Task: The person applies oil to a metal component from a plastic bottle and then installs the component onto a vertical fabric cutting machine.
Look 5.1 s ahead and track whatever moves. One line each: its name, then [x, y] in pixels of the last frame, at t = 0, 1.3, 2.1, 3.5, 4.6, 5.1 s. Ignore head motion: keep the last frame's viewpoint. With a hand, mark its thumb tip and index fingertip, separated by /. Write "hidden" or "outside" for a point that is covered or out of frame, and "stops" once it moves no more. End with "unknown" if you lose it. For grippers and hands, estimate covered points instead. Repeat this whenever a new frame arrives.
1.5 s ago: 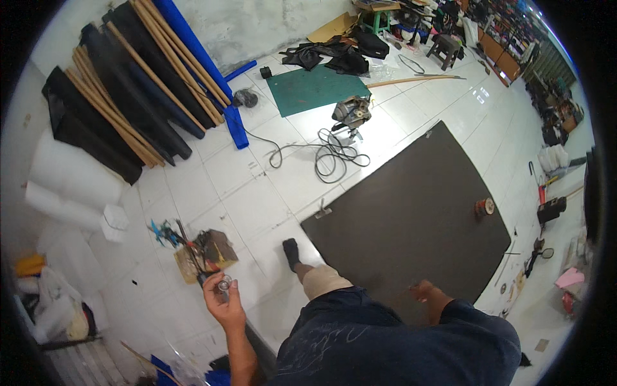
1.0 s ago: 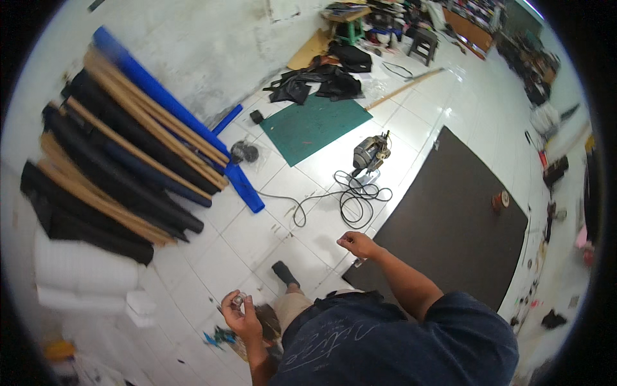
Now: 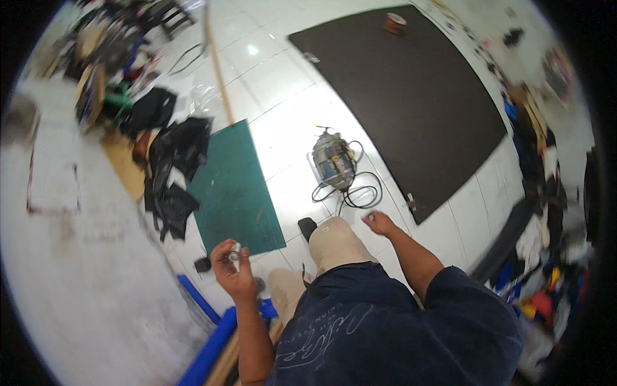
small shiny cylindrical metal component: [233, 256] [282, 180] [268, 179] [286, 183] [374, 196] [399, 214]
grey and blue fabric cutting machine: [334, 161] [334, 161] [334, 161] [371, 189] [392, 261] [392, 262]
black power cord: [359, 193] [355, 190] [362, 259] [356, 294] stops
left hand: [245, 253]/[231, 246] [284, 183]/[287, 175] [271, 181]/[272, 173] [288, 185]/[291, 178] [371, 202]/[377, 196] [397, 220]/[400, 215]
right hand: [363, 219]/[368, 217] [340, 207]/[354, 199] [320, 290]/[326, 295] [368, 202]/[374, 197] [376, 255]/[385, 259] [352, 270]/[358, 269]

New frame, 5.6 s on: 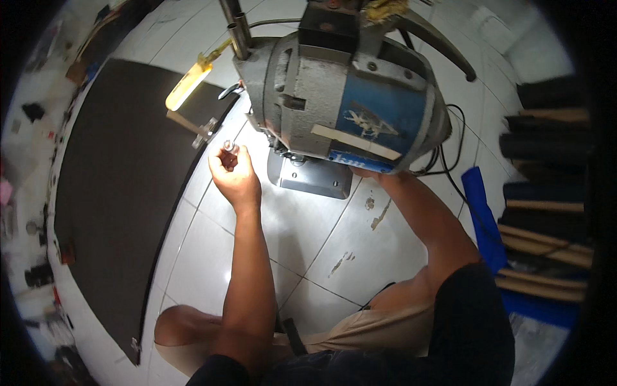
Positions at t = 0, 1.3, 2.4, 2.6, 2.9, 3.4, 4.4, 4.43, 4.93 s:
small shiny cylindrical metal component: [229, 149] [290, 151] [294, 152] [294, 153] [296, 154] [296, 150] stops
left hand: [245, 146]/[233, 144] [299, 160]/[292, 150] [304, 156]/[297, 148] [302, 155]/[293, 148] [282, 146]/[281, 138] [277, 144]/[279, 134] stops
right hand: [358, 153]/[354, 138] [402, 176]/[405, 167] [301, 172]/[308, 149] [296, 170]/[301, 149] [292, 169]/[295, 151] [289, 168]/[293, 150] stops

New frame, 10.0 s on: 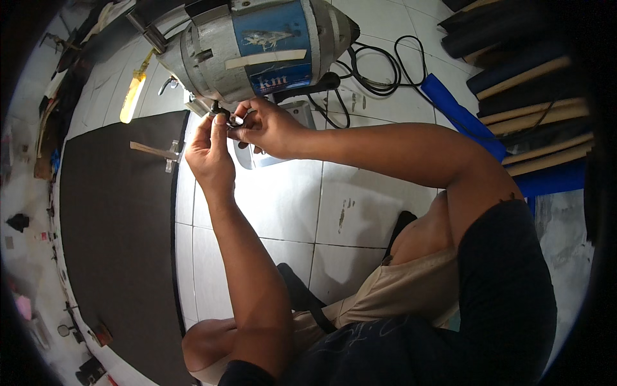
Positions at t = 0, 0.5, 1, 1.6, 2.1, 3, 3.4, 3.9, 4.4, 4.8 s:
left hand: [220, 117]/[222, 112] [220, 118]/[221, 113] [220, 117]/[224, 113] [229, 104]/[228, 102] [229, 102]/[227, 100] [232, 104]/[227, 103] [232, 101]/[225, 98] [231, 101]/[224, 100] [234, 102]/[224, 100] [239, 106]/[226, 101]
right hand: [235, 129]/[232, 118] [234, 128]/[230, 118] [236, 131]/[234, 117] [249, 125]/[245, 110] [273, 113]/[275, 111] [283, 119]/[294, 121] [285, 123]/[293, 125] [286, 127]/[293, 127] [288, 130]/[295, 129] [294, 137]/[301, 135]

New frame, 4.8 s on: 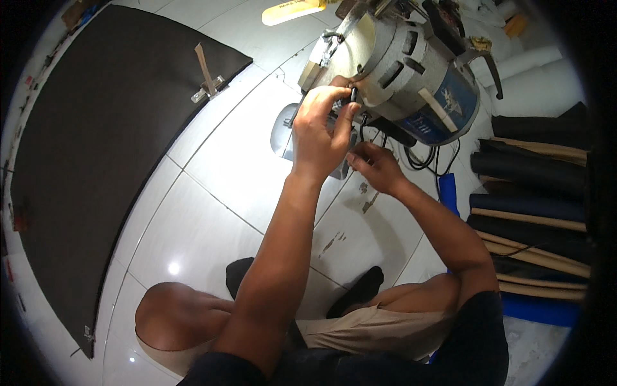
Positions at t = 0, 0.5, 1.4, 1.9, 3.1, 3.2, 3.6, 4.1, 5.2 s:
right hand: [349, 158]/[351, 159] [348, 161]/[349, 161] [388, 137]/[392, 124] [374, 135]/[380, 111] [376, 136]/[380, 117] [376, 134]/[379, 118] [375, 133]/[378, 116] [378, 138]/[380, 116] [373, 137]/[383, 108]

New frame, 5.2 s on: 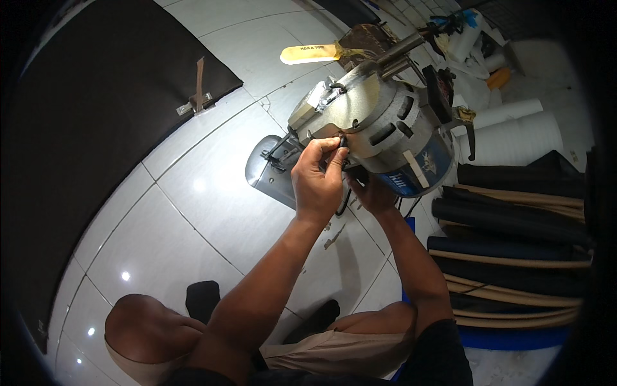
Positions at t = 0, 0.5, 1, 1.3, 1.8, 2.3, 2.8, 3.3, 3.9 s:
small shiny cylindrical metal component: hidden hidden hidden hidden [327, 139] [333, 144] [330, 142] [338, 147] [342, 149]
grey and blue fabric cutting machine: [376, 132] [373, 129] [370, 126] [371, 123] [374, 130] [382, 141] [376, 135] [391, 147] [390, 147]
left hand: [344, 150]/[339, 144] [339, 145]/[335, 138] [332, 146]/[331, 136] [331, 142]/[333, 132] [328, 147]/[326, 131] [334, 151]/[330, 135] [339, 146]/[334, 138] [343, 153]/[341, 144] [345, 156]/[341, 144]
right hand: [346, 180]/[360, 154] [344, 179]/[352, 158] [345, 178]/[353, 161] [347, 180]/[356, 156] [348, 178]/[356, 155] [351, 179]/[354, 162] [348, 181]/[352, 161] [349, 188]/[353, 164] [351, 175]/[349, 173]

